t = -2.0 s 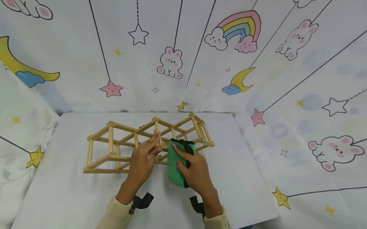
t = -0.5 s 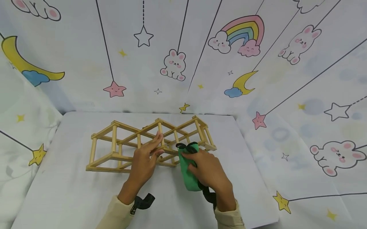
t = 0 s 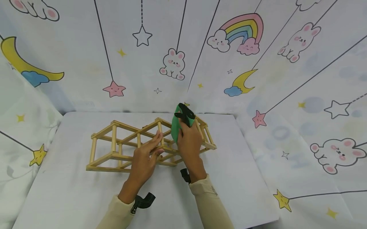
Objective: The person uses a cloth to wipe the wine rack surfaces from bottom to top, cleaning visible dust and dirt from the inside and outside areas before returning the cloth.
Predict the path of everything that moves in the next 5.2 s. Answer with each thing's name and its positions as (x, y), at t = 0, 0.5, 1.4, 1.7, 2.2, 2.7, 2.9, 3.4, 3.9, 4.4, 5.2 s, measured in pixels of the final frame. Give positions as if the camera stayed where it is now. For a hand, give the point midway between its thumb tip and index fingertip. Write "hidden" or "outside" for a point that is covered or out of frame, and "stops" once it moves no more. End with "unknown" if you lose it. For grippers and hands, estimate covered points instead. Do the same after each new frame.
green cloth with black trim: (182, 122) (179, 136) (180, 114) (169, 117) (168, 117) (167, 116) (166, 129) (165, 128) (165, 127) (159, 122) (160, 156)
left hand: (164, 143) (163, 142) (122, 148) (116, 151) (115, 150) (115, 151) (116, 151) (117, 150) (121, 148) (123, 146) (126, 148)
right hand: (180, 124) (177, 137) (178, 110) (164, 114) (164, 115) (164, 113) (163, 124) (161, 125) (162, 126) (156, 124) (159, 148)

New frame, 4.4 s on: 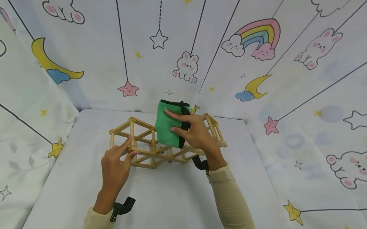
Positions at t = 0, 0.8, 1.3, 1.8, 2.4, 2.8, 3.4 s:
green cloth with black trim: (172, 123) (171, 156) (161, 171) (168, 160) (159, 170) (152, 165) (162, 165)
right hand: (168, 125) (170, 148) (164, 156) (167, 152) (158, 158) (149, 156) (156, 155)

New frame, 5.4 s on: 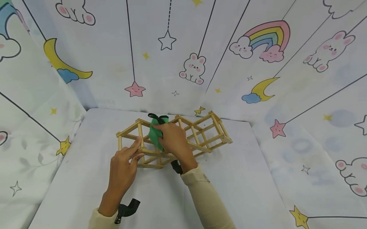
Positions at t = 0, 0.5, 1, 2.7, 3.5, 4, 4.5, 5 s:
green cloth with black trim: hidden (147, 115) (147, 115) (159, 120) (155, 128) (155, 134) (152, 129) (156, 153)
left hand: (143, 147) (143, 148) (143, 148) (143, 148) (136, 119) (141, 122) (142, 122) (144, 123)

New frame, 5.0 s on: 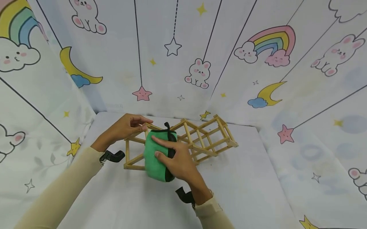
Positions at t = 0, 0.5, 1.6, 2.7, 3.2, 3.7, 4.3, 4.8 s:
green cloth with black trim: (160, 155) (140, 176) (132, 179) (122, 195) (153, 148) (149, 132) (151, 118) (148, 110)
left hand: (150, 126) (151, 127) (151, 127) (151, 127) (127, 130) (127, 158) stops
right hand: (153, 147) (136, 166) (130, 167) (115, 184) (150, 148) (145, 129) (147, 116) (141, 109)

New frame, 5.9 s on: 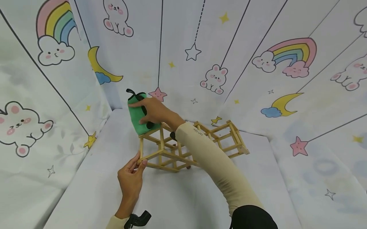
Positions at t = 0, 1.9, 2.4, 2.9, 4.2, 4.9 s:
green cloth with black trim: (142, 114) (136, 139) (173, 101) (237, 138) (251, 142) (244, 141)
left hand: (143, 156) (142, 162) (139, 155) (160, 144) (194, 143) (200, 144)
right hand: (135, 115) (131, 133) (168, 100) (238, 129) (252, 140) (246, 138)

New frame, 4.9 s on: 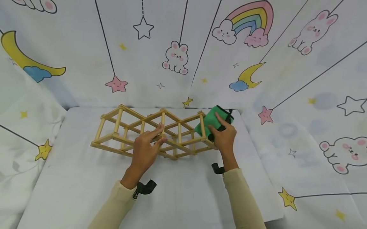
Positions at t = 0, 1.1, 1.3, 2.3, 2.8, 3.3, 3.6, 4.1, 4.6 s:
green cloth with black trim: (214, 123) (191, 137) (194, 139) (193, 141) (194, 142) (193, 125) (191, 112) (186, 117) (186, 118)
right hand: (215, 119) (186, 132) (186, 134) (187, 134) (193, 133) unknown

